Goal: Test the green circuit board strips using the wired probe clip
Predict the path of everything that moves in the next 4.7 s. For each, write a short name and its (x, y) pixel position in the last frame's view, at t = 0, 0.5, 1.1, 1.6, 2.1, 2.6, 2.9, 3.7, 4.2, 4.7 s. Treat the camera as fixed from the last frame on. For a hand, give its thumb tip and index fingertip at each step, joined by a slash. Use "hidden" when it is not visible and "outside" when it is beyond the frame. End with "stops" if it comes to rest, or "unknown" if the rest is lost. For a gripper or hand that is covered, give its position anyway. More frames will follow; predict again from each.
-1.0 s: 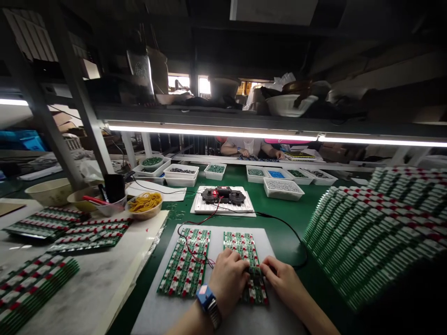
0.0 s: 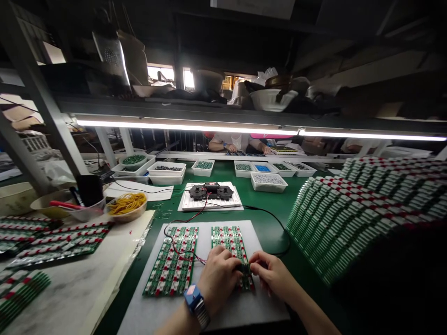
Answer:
wired probe clip: (244, 268) (244, 270) (241, 270) (242, 269) (243, 269) (243, 269) (244, 269) (245, 269) (245, 281) (245, 281)
left hand: (240, 275)/(244, 268) (240, 272)/(245, 273) (241, 274)/(244, 272) (240, 274)/(243, 271) (240, 274)/(243, 271) (240, 274)/(243, 271) (240, 274)/(242, 271) (241, 271)/(242, 269) (244, 287)/(245, 281) (243, 286)/(244, 286)
right hand: (251, 266)/(251, 269) (249, 263)/(253, 273) (245, 261)/(251, 272) (247, 260)/(251, 273) (248, 260)/(252, 272) (248, 260)/(252, 272) (248, 261)/(253, 273) (250, 262)/(252, 271) (252, 274)/(257, 286) (252, 274)/(255, 284)

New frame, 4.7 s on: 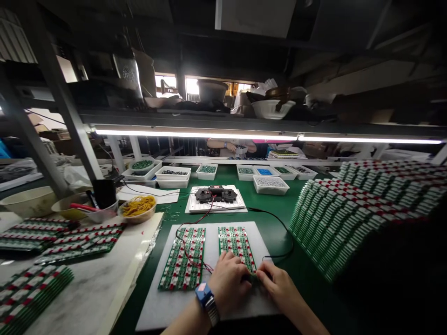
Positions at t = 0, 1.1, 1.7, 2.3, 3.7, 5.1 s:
wired probe clip: (251, 277) (250, 278) (252, 277) (253, 278) (241, 277) (239, 278)
left hand: (249, 282)/(250, 282) (250, 287)/(251, 278) (247, 285)/(252, 279) (247, 287)/(250, 282) (238, 281)/(242, 276) (236, 283)/(239, 282)
right hand: (257, 270)/(260, 281) (253, 269)/(258, 279) (254, 267)/(257, 278) (257, 268)/(259, 279) (248, 273)/(246, 278) (245, 269)/(245, 279)

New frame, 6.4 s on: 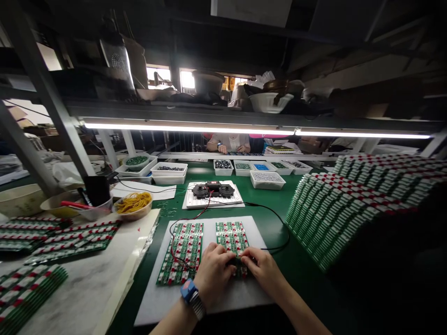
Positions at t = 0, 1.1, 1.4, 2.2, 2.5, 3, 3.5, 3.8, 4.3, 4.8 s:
wired probe clip: (237, 262) (236, 261) (236, 261) (237, 261) (237, 261) (237, 260) (236, 260) (235, 250) (236, 253) (233, 250)
left hand: (232, 265)/(238, 259) (232, 263)/(236, 265) (231, 263)/(236, 265) (231, 263)/(237, 262) (231, 264)/(236, 262) (231, 264)/(236, 260) (231, 265)/(235, 261) (231, 254)/(235, 252) stops
right hand: (244, 256)/(241, 261) (240, 252)/(242, 263) (240, 252)/(242, 264) (242, 251)/(242, 263) (243, 251)/(245, 264) (244, 252)/(246, 264) (244, 255)/(242, 262) (242, 247)/(240, 252) (241, 244)/(242, 255) (235, 248)/(237, 249)

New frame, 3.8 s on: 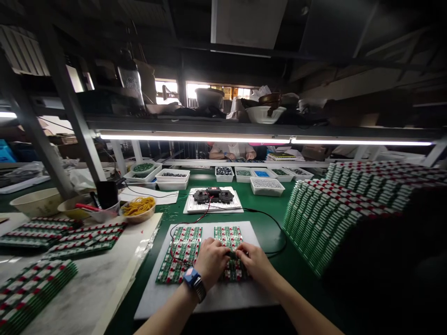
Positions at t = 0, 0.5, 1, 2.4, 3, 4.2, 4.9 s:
left hand: (228, 257)/(231, 256) (227, 257)/(231, 257) (226, 258)/(230, 260) (225, 261)/(230, 259) (226, 260)/(231, 258) (225, 249)/(230, 246) (227, 251)/(230, 252)

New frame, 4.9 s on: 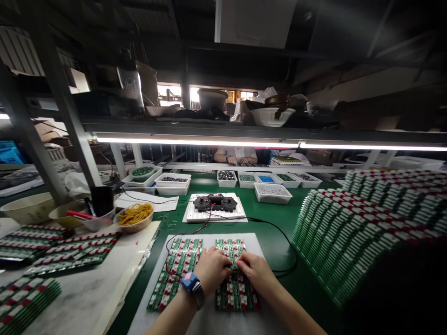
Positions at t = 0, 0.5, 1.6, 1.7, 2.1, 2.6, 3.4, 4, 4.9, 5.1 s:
wired probe clip: (233, 265) (231, 266) (232, 266) (232, 267) (233, 266) (233, 266) (233, 256) stops
left hand: (230, 268)/(233, 269) (228, 270)/(232, 270) (229, 271)/(232, 268) (228, 271)/(231, 269) (229, 272)/(233, 267) (229, 271)/(233, 268) (228, 258)/(232, 255) (228, 261)/(232, 258) stops
right hand: (238, 260)/(239, 269) (235, 262)/(237, 267) (237, 263)/(237, 268) (238, 264)/(238, 269) (239, 262)/(238, 269) (238, 261)/(238, 268) (239, 253)/(237, 257) (239, 257)/(237, 260) (234, 252)/(237, 259) (237, 251)/(237, 259)

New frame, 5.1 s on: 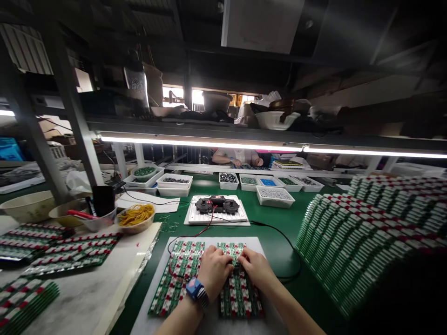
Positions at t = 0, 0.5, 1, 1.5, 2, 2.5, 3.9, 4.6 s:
wired probe clip: (235, 262) (234, 263) (233, 254) (234, 255) (234, 255) (233, 255) (233, 246) (232, 250)
left hand: (231, 264)/(233, 264) (230, 266)/(232, 264) (229, 256)/(233, 253) (229, 257)/(233, 252) (230, 258)/(233, 254) (230, 257)/(233, 255) (228, 248)/(231, 245) (229, 252)/(231, 249)
right hand: (240, 256)/(240, 264) (241, 259)/(239, 263) (240, 251)/(238, 255) (241, 253)/(238, 256) (240, 251)/(240, 259) (237, 249)/(239, 257) (240, 246)/(236, 246) (239, 247)/(236, 251)

